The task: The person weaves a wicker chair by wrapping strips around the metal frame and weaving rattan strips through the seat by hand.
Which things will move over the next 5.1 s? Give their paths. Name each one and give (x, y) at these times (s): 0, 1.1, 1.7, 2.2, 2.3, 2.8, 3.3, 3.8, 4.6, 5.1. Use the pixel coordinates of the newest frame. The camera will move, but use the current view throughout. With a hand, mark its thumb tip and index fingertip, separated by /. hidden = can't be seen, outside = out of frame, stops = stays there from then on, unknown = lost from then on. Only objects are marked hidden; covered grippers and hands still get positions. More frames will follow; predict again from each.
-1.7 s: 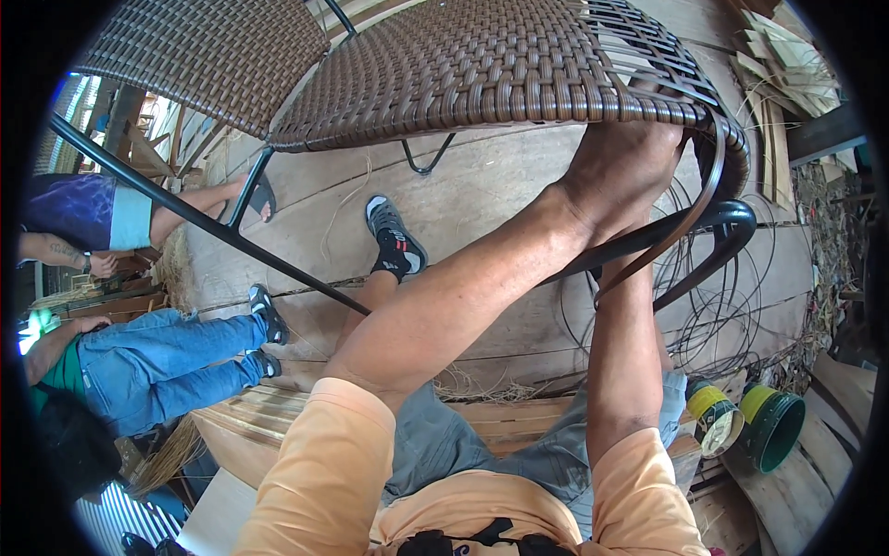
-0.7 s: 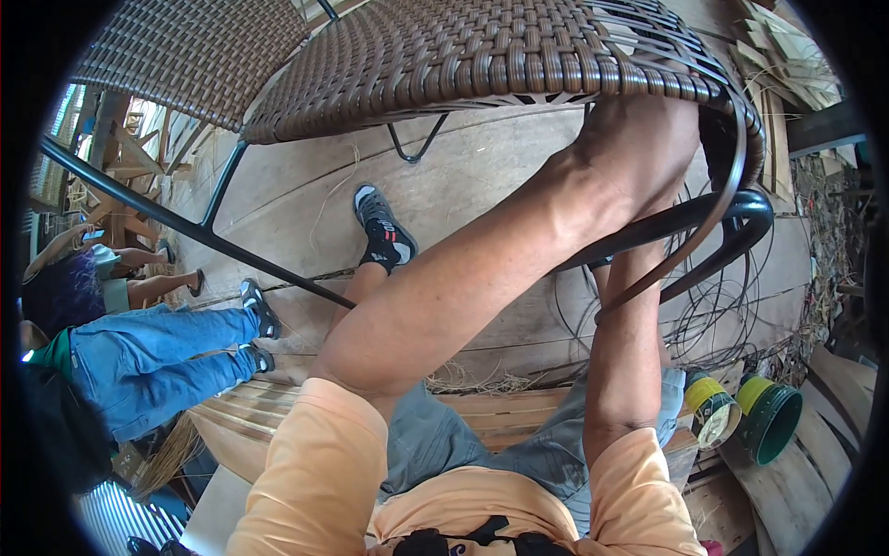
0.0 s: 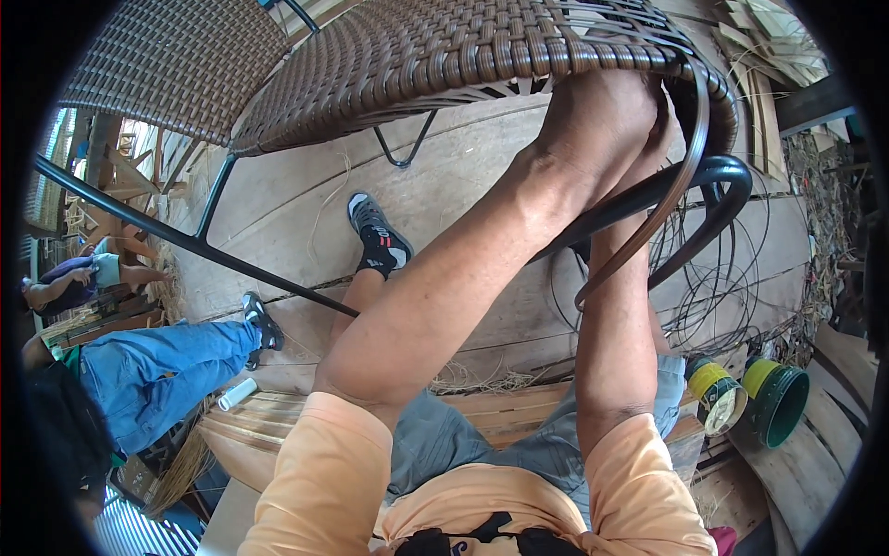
brown wicker chair with black metal frame: (354, 83) (341, 78) (350, 44) (353, 64) (337, 76) (334, 92) (342, 94) (344, 90) (327, 75) (323, 64)
long brown rattan strip: (670, 202) (670, 191) (564, 199) (604, 190) (629, 193) (687, 209) (719, 239) (735, 245) (636, 194) (758, 261)
left hand: (647, 109)/(643, 109) (638, 85)/(639, 90) (601, 106)/(615, 101) (620, 109)/(626, 100) (623, 106)/(631, 95) (636, 112)/(633, 112) (649, 89)/(655, 93) (646, 97)/(648, 94) (619, 122)/(626, 121) (601, 121)/(610, 100)
right hand: (616, 98)/(632, 74) (648, 92)/(631, 66) (638, 98)/(618, 61) (622, 117)/(602, 90) (619, 134)/(598, 109) (636, 199)/(617, 176) (624, 181)/(607, 162) (545, 155)/(535, 139) (625, 209)/(570, 228) (752, 347)/(714, 299)

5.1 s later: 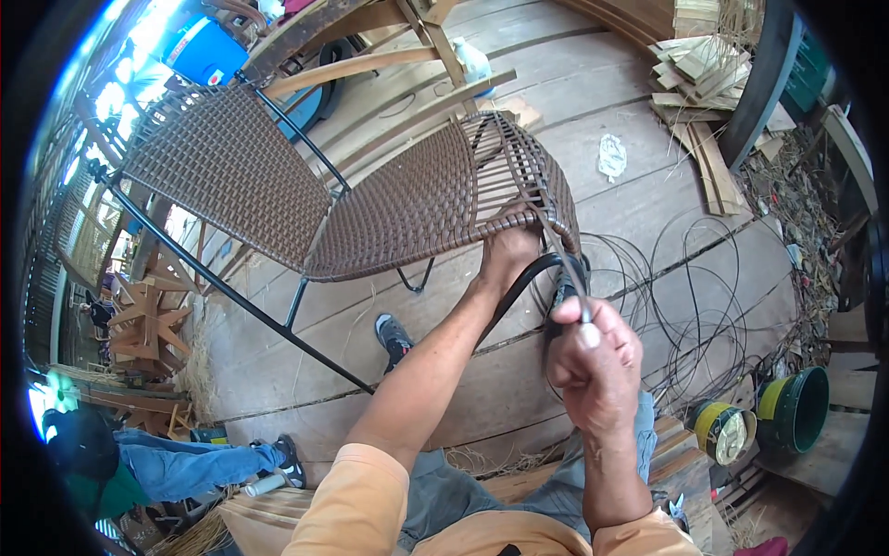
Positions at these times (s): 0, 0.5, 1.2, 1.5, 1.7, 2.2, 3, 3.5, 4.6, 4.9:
brown wicker chair with black metal frame: (364, 222) (367, 223) (380, 253) (372, 264) (376, 265) (388, 241) (369, 223) (375, 226) (378, 217) (388, 209)
long brown rattan strip: (575, 285) (613, 293) (637, 236) (620, 227) (607, 256) (576, 252) (553, 233) (544, 238) (550, 257) (574, 266)
left hand: (535, 236)/(540, 220) (537, 216)/(541, 207) (517, 231)/(527, 210) (538, 218)/(549, 192) (541, 221)/(545, 196) (537, 215)/(553, 194) (522, 224)/(535, 200) (527, 223)/(548, 203) (526, 228)/(550, 205) (520, 226)/(529, 200)
right hand: (585, 327)/(560, 313) (633, 323)/(603, 313) (688, 274)/(655, 265) (678, 282)/(635, 268) (658, 264)/(603, 253) (587, 266)/(560, 261) (560, 228)/(574, 217) (553, 229)/(568, 229) (549, 278)/(539, 289) (581, 288)/(566, 300)

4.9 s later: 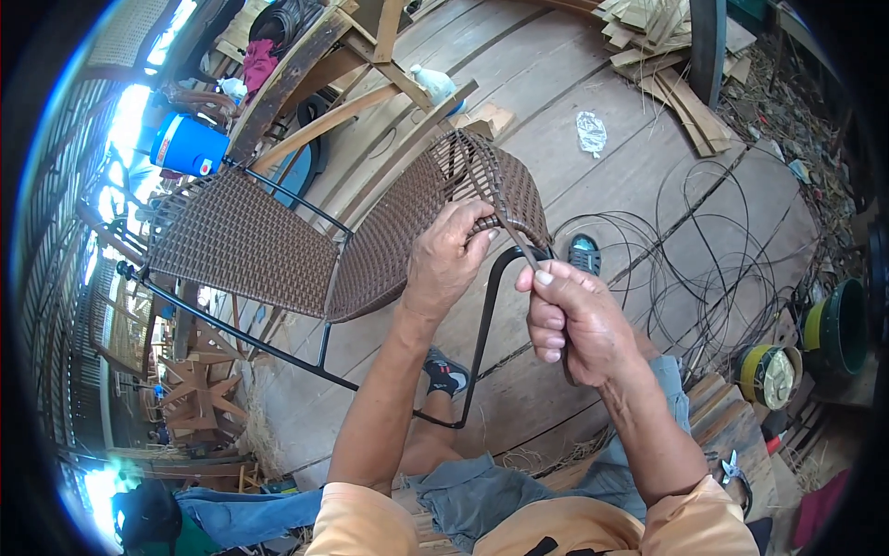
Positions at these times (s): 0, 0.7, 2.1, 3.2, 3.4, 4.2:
brown wicker chair with black metal frame: (372, 250) (376, 254) (379, 278) (373, 263) (371, 264) (374, 274)
long brown rattan strip: (529, 257) (515, 284) (505, 344) (523, 342) (539, 322) (498, 239)
left hand: (487, 234)/(487, 209) (487, 231)/(488, 209) (507, 221)/(499, 198) (503, 219)/(500, 204) (473, 254)/(469, 236) (519, 210)/(529, 209)
right hand: (540, 275)/(529, 289) (518, 316)/(498, 322) (524, 232)/(519, 232) (550, 241)/(538, 238) (544, 225)/(544, 223) (541, 189)/(520, 194)

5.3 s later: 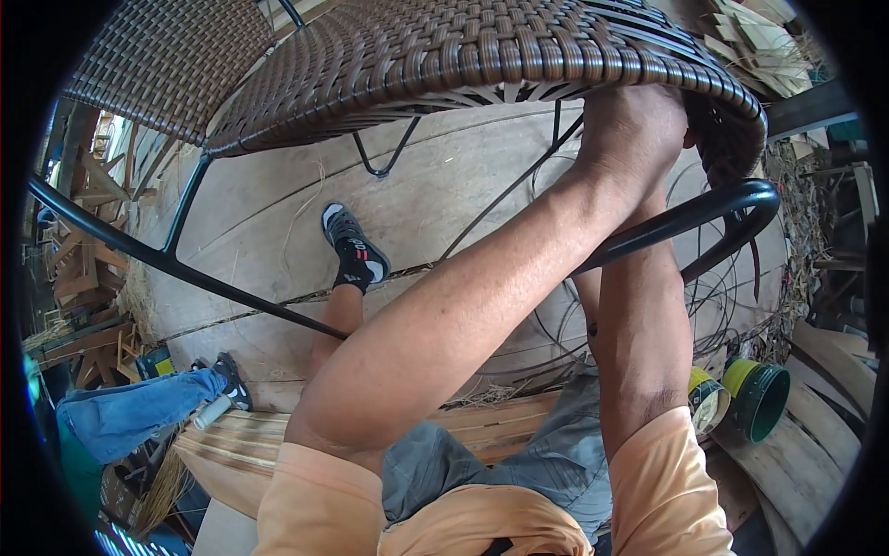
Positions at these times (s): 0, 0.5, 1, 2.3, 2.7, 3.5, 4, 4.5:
brown wicker chair with black metal frame: (333, 76) (330, 85) (339, 88) (334, 86) (339, 82) (329, 83) (338, 56) (379, 28)
long brown rattan strip: (514, 188) (523, 182) (431, 192) (522, 138) (505, 151) (495, 141) (513, 377) (551, 295)
left hand: (653, 116)/(656, 91) (653, 101)/(668, 117) (678, 108)/(683, 122) (663, 131)/(638, 140) (652, 115)/(650, 122) (645, 130)/(638, 124) (626, 75)/(645, 79) (599, 83)/(609, 96)
right hand: (669, 76)/(641, 66) (623, 80)/(595, 73) (662, 156)/(636, 140) (665, 139)/(657, 130) (634, 149)/(645, 118) (630, 93)/(623, 104) (623, 106)/(609, 95) (547, 257)/(544, 249)

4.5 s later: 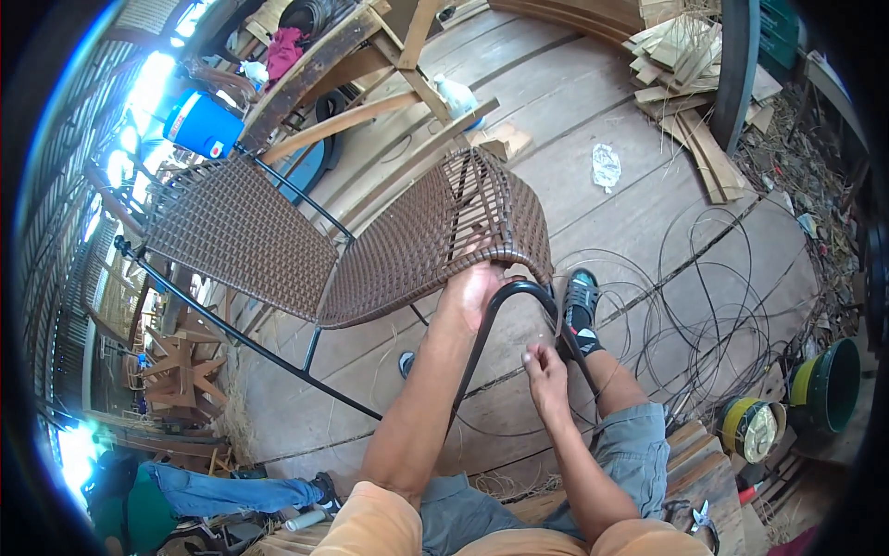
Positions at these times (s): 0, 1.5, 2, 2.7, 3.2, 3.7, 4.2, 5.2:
brown wicker chair with black metal frame: (378, 261) (344, 290) (354, 287) (353, 290) (366, 313) (363, 360) (377, 407) (379, 405)
long brown rattan strip: (521, 375) (344, 238) (434, 384) (470, 404) (417, 279) (468, 272) (428, 466) (498, 503)
left hand: (492, 241)/(505, 243) (485, 243)/(482, 222) (502, 237)/(491, 221) (497, 224)/(488, 210) (547, 302)/(528, 288) (541, 398)/(528, 382) (495, 493)/(493, 471) (217, 484)/(212, 469)
right hand: (526, 353)/(526, 349) (468, 165)/(448, 186) (421, 180)/(427, 193) (469, 184)/(471, 190) (535, 243)/(520, 234) (558, 347)/(538, 338) (501, 472)/(492, 458) (509, 471)/(505, 464)

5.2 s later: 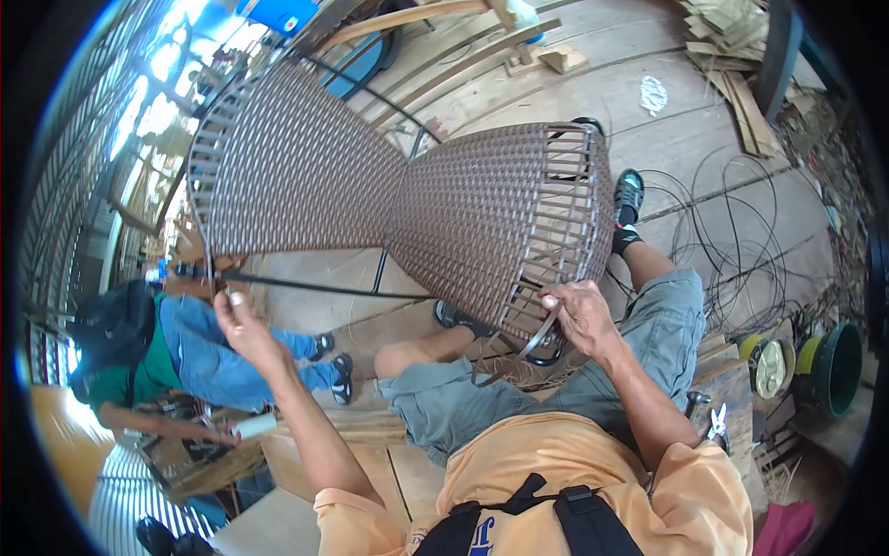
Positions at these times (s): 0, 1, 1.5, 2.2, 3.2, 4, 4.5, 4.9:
brown wicker chair with black metal frame: (438, 211) (447, 168) (442, 195) (402, 231) (435, 208) (440, 203) (444, 207) (481, 198)
long brown rattan strip: (535, 341) (553, 293) (469, 381) (379, 310) (391, 386) (379, 383) (352, 387) (363, 372)
left hand: (243, 292)/(239, 283) (216, 172)/(223, 175) (213, 226)/(221, 226) (330, 323)/(329, 319) (495, 348)/(503, 357) (484, 356)/(490, 362) (460, 374)/(465, 380) (473, 367)/(479, 374)
right hand: (551, 302)/(546, 298) (556, 242)/(552, 250) (503, 321)/(498, 322) (484, 303)/(484, 313) (572, 156)/(584, 127) (586, 154)/(596, 161) (597, 183)/(606, 198) (659, 218)/(661, 238)

